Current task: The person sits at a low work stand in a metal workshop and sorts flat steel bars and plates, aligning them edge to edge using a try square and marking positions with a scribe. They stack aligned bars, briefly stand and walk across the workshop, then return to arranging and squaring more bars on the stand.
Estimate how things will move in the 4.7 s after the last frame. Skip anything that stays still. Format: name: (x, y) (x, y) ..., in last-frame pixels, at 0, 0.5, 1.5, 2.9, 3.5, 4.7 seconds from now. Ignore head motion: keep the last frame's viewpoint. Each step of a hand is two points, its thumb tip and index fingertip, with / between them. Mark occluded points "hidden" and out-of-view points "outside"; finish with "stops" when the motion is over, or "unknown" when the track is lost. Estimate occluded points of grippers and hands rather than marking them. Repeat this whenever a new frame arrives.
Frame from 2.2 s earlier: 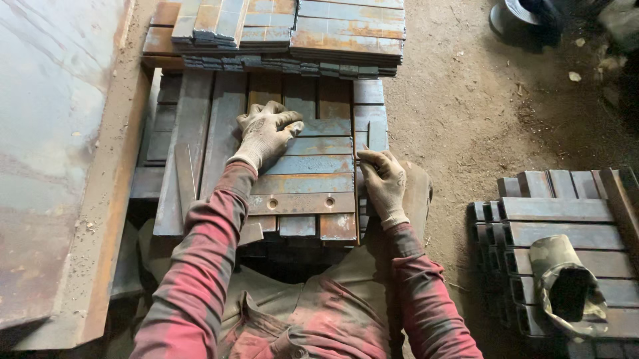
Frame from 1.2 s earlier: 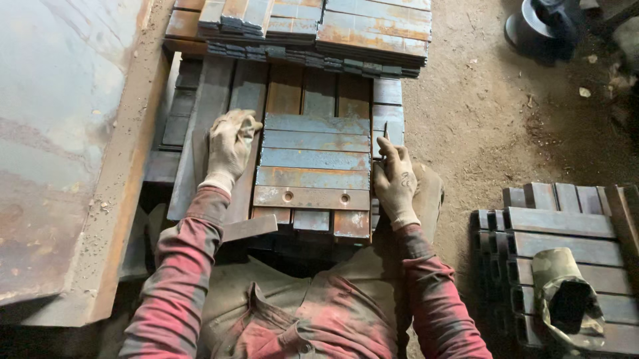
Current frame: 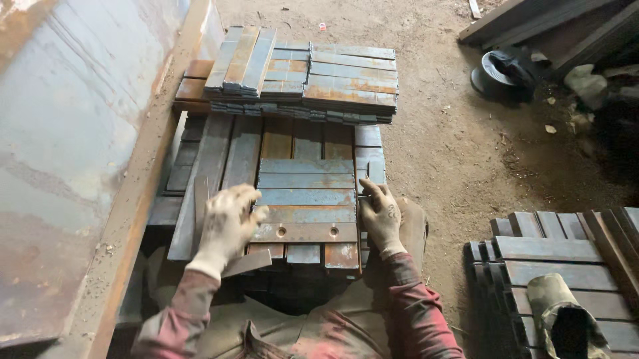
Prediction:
steel try square: (201, 211) (212, 221) (354, 237) (343, 213) stops
single blue-grey flat steel bar: (376, 176) (376, 176) (376, 176) (376, 176) (376, 176) (374, 206)
left hand: (272, 208)/(262, 190) (255, 277)/(260, 253) (322, 277)/(314, 264) (307, 263)/(311, 242) (311, 264)/(311, 240) (313, 259)/(331, 234)
right hand: (363, 199)/(361, 180) (370, 192)/(368, 180) (379, 265)/(360, 255) (358, 255)/(359, 239) (355, 255)/(358, 239) (370, 225)/(376, 210)

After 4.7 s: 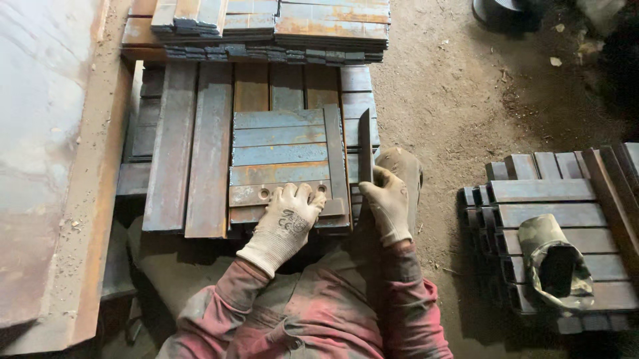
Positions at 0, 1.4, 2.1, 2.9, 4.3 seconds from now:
single blue-grey flat steel bar: (365, 160) (365, 214) (364, 213) (365, 204) (365, 186)
left hand: (304, 218)/(321, 192) (291, 223)/(321, 192) stops
right hand: (362, 180)/(368, 164) (375, 237)/(367, 223) (372, 235)/(365, 221) (373, 227)/(367, 213) (374, 202)/(366, 191)

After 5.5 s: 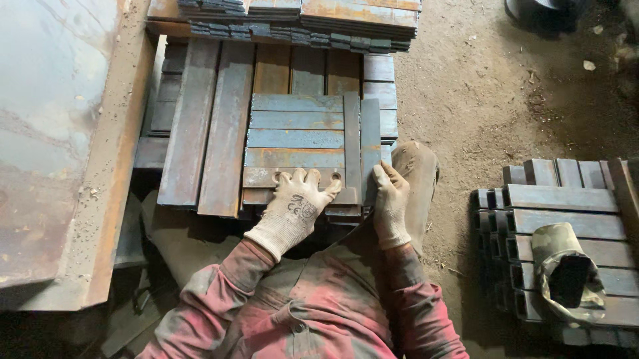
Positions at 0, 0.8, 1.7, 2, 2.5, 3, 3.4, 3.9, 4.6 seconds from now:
steel try square: (352, 156) (352, 155) (352, 155) (353, 155) (353, 155) (352, 155) (352, 155) (326, 156) (330, 153)
thin white marking scribe: hidden hidden hidden hidden hidden hidden (411, 138) (396, 131) (372, 119)
left hand: (307, 211)/(338, 180) (305, 210)/(337, 179) (307, 210)/(337, 179) (306, 213)/(337, 179) (307, 209)/(337, 180) (304, 208)/(336, 179) (302, 212)/(332, 176) (275, 206)/(297, 185) (279, 209)/(311, 183)
right hand: (379, 166)/(374, 156) (380, 160)/(374, 152) (380, 161)/(374, 151) (380, 160)/(375, 150) (379, 158)/(374, 148) (381, 160)/(378, 150) (392, 149)/(396, 137) (400, 152)/(406, 139) (374, 126)/(379, 113)

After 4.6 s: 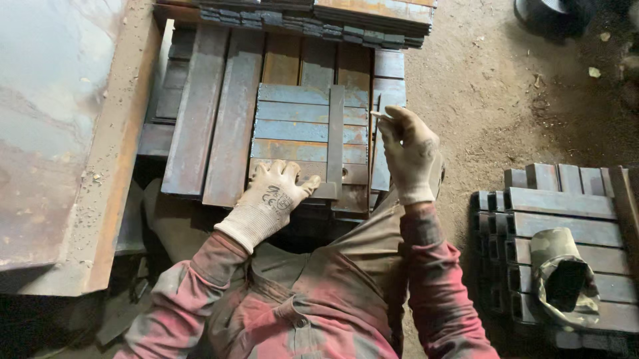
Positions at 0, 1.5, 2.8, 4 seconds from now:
steel try square: (335, 149) (342, 144) (321, 148) (277, 184)
thin white marking scribe: (380, 116) (350, 162) (357, 192) (323, 208)
left hand: (282, 203)/(315, 178) (313, 190)/(331, 175) (308, 204)/(312, 178) (304, 223)/(295, 211)
right hand: (381, 123)/(387, 111) (356, 162)/(355, 162) (370, 202)/(365, 186) (319, 245)/(315, 214)

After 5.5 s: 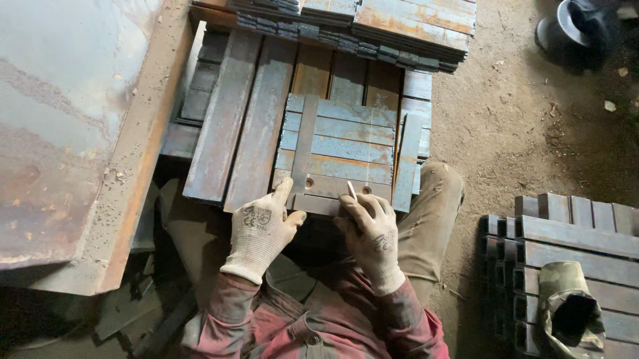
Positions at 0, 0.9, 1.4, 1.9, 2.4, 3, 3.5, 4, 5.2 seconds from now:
steel try square: (303, 160) (299, 157) (300, 158) (299, 150) (294, 145) (297, 148) (298, 152) (301, 158) (222, 150)
thin white marking scribe: (351, 190) (378, 185) (373, 162) (336, 99) (322, 143) (336, 105) (364, 184) (391, 261) hidden
left hand: (304, 216)/(288, 177) (309, 213)/(294, 178) (312, 151)/(308, 125) (317, 151)/(312, 130) (319, 142)/(316, 128) (318, 147)/(316, 130) (316, 147)/(314, 133) (318, 228)/(326, 198) (294, 177)/(279, 149)
right hand: (338, 221)/(345, 198) (346, 217)/(368, 186) (383, 175)/(383, 153) (336, 98)/(338, 93) (327, 144)/(325, 147) (338, 105)/(339, 102) (328, 159)/(324, 163) (399, 270)/(402, 254) (385, 183)/(390, 171)

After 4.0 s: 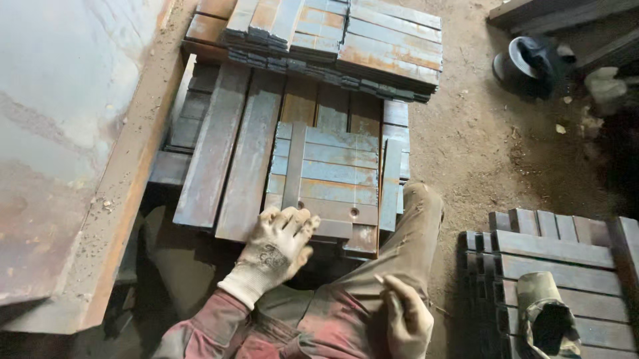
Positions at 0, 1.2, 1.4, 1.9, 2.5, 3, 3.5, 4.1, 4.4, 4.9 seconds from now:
steel try square: (294, 182) (217, 176) stops
bunch of flat steel bars: (324, 165) (325, 164) (326, 166) (325, 159) (325, 150) (326, 152) (327, 147) (330, 157) stops
left hand: (308, 250)/(315, 220) (283, 200)/(267, 173) (281, 206)/(272, 175) (283, 184)/(269, 157) (283, 163)/(270, 136) (292, 164)/(276, 136) (294, 158)/(289, 109) (289, 163)/(298, 139) (291, 160)/(299, 130) (298, 159)/(298, 138)
right hand: (388, 288)/(390, 271) (370, 203)/(374, 191) (370, 206)/(375, 191) (367, 186)/(373, 174) (366, 175)/(374, 158) (362, 171)/(372, 156) (360, 162)/(375, 130) (357, 168)/(369, 149) (356, 162)/(378, 145) (361, 159)/(372, 136)

